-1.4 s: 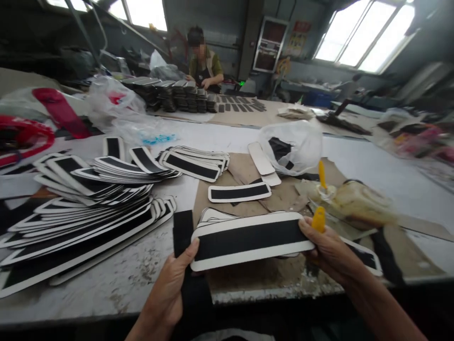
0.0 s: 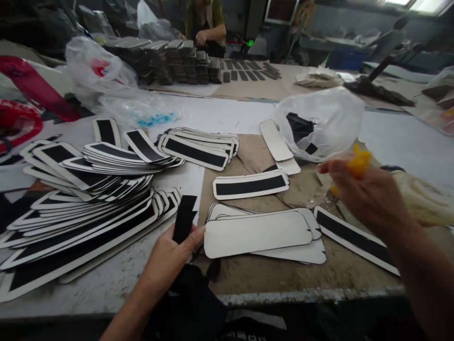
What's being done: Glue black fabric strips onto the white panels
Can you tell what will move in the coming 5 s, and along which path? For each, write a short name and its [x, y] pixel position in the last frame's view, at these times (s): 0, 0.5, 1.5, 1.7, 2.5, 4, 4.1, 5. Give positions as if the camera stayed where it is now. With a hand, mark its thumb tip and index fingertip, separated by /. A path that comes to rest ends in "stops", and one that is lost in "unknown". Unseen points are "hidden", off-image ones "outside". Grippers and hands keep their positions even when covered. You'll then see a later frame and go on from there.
yellow-handled glue brush: [295, 229] [259, 244] [338, 248] [328, 266] [245, 282] hidden [387, 285] [221, 232]
bunch of black fabric strips: [184, 223] [196, 241] [194, 243] [194, 244] [184, 300] [201, 329] [170, 284] [193, 239]
white panel: [257, 233] [253, 241] [253, 236] [254, 237] [263, 251] [263, 251] [263, 251] [256, 241]
black fabric strip: hidden hidden hidden hidden hidden hidden [323, 307] [244, 258]
left hand: [202, 227]/[196, 231] [209, 245]/[206, 256] [209, 247]/[207, 248] [210, 248]/[207, 250] [212, 315]/outside [225, 330]/outside [198, 291]/[199, 295] [210, 245]/[206, 254]

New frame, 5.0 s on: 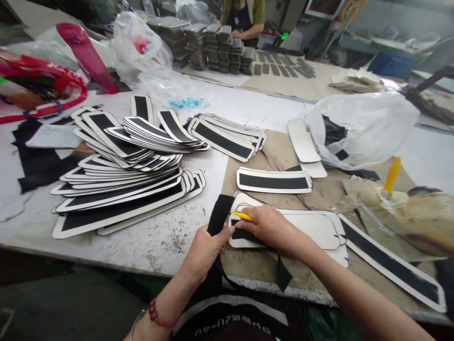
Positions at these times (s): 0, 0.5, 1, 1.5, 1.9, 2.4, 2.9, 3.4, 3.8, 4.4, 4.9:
yellow-handled glue brush: [243, 217] [348, 231] [324, 225] [322, 226] [320, 226] [362, 227] [377, 245] [390, 267] [390, 289] [383, 263] [383, 239]
bunch of black fabric strips: [219, 218] [218, 217] [218, 217] [222, 219] [220, 219] [216, 220] [215, 225] [218, 227] [209, 231] [212, 215] [214, 203]
white panel: [284, 230] [281, 236] [277, 233] [281, 234] [278, 234] [281, 234] [286, 243] [297, 245] [296, 253] [282, 238] [291, 225]
black fabric strip: [266, 244] [280, 236] [274, 233] [279, 234] [275, 233] [277, 232] [281, 240] [296, 244] [294, 250] [282, 237] [289, 224]
left hand: [236, 226]/[229, 234] [237, 227]/[227, 228] [243, 229]/[230, 230] [240, 228]/[230, 234] [239, 229]/[228, 235] [241, 232]/[228, 234] [241, 237]/[229, 235] [240, 239]/[237, 237] [240, 250]/[233, 248] unknown
right hand: [237, 224]/[242, 226] [331, 234]/[334, 241] [318, 228]/[326, 232] [314, 229]/[322, 232] [316, 230]/[324, 232] [346, 225]/[353, 232] [346, 240]/[354, 253] [347, 249]/[360, 261] [370, 254]/[374, 269] [355, 240]/[353, 258] [357, 217]/[361, 231]

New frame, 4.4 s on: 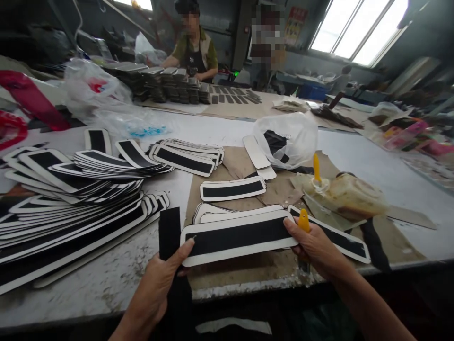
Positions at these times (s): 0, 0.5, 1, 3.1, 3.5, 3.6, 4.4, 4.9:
yellow-handled glue brush: [304, 232] [298, 214] [269, 167] [344, 173] [345, 195] [316, 208] [240, 234] [269, 231]
bunch of black fabric strips: [165, 228] [168, 216] [185, 171] hidden [190, 224] [191, 226] [185, 238] [181, 236]
white panel: [240, 237] [238, 222] [229, 182] [232, 189] stops
white panel: hidden hidden [241, 228] [241, 228] [235, 232] [243, 232] [242, 232] [234, 234]
black fabric strip: [240, 236] [238, 221] [229, 181] [232, 189] stops
right hand: [284, 220]/[289, 236] [280, 202]/[288, 213] [258, 172]/[266, 178] [336, 171]/[336, 173] [345, 186]/[341, 189] [314, 198]/[311, 201] [237, 226]/[237, 229] [264, 228]/[262, 227]

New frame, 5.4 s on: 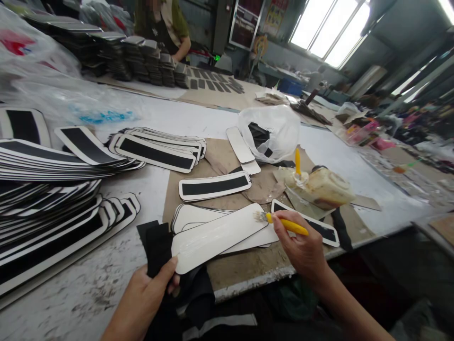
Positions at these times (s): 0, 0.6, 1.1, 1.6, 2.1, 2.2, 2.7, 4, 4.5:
yellow-handled glue brush: [284, 223] [310, 232] [200, 267] [220, 275] [239, 286] [246, 285] [284, 238] [192, 227] [263, 211]
bunch of black fabric strips: [157, 248] [138, 245] [155, 288] [178, 294] [189, 301] [196, 304] [122, 293] [158, 240] [152, 246]
black fabric strip: hidden hidden hidden hidden [214, 273] [225, 277] [265, 268] [223, 246] [224, 235]
left hand: [180, 257]/[174, 284] [166, 250]/[164, 275] [184, 304]/outside [205, 307]/[213, 329] [211, 315]/[220, 323] [217, 322]/[225, 337] [158, 293]/[160, 300] [179, 244]/[173, 254] [176, 248]/[169, 251]
right hand: [276, 221]/[274, 218] [301, 230]/[297, 223] [169, 291]/[186, 289] [194, 291]/[205, 295] [214, 290]/[226, 294] [224, 284]/[234, 290] [259, 254]/[265, 252] [188, 237]/[199, 235] [257, 219]/[264, 223]

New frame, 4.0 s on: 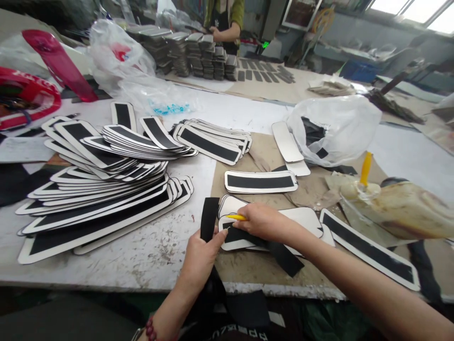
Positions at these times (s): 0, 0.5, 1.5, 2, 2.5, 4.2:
yellow-handled glue brush: [238, 217] [317, 219] [300, 219] [350, 226] [343, 230] [375, 235]
bunch of black fabric strips: [209, 221] [205, 224] [201, 219] [193, 224] [195, 225] hidden
white panel: [271, 230] [268, 233] [262, 236] [265, 236] [265, 234] [275, 230]
black fabric strip: [268, 243] [267, 232] [259, 236] [262, 235] [261, 233] [275, 229]
left hand: [227, 229]/[220, 236] [225, 232]/[217, 232] stops
right hand: [234, 225]/[242, 226] [309, 226]/[316, 232] [297, 226]/[305, 224] [329, 223]/[344, 242] [322, 226]/[331, 238] [345, 222]/[353, 237]

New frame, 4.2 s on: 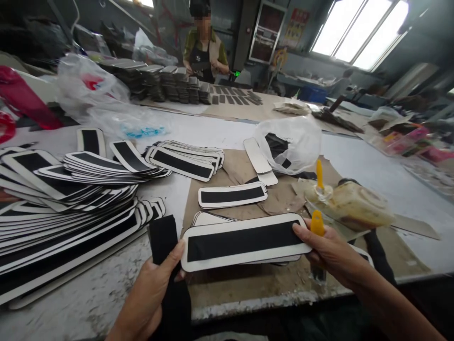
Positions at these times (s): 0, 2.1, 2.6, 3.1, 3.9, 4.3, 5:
yellow-handled glue brush: [317, 232] [357, 204] [371, 228] [287, 245] [281, 248] [302, 246] [295, 265]
bunch of black fabric strips: hidden hidden hidden [192, 251] [181, 246] [180, 247] [176, 242]
white panel: [245, 242] [232, 194] stops
white panel: hidden [246, 238] [246, 242] [247, 246] [242, 245] [238, 246] [237, 242]
black fabric strip: [245, 241] [232, 194] stops
right hand: [294, 224]/[305, 237] [347, 198]/[340, 203] [361, 227]/[356, 225] [289, 240]/[279, 239] [276, 242]/[274, 244] [293, 239]/[291, 240] [283, 259]/[275, 254]

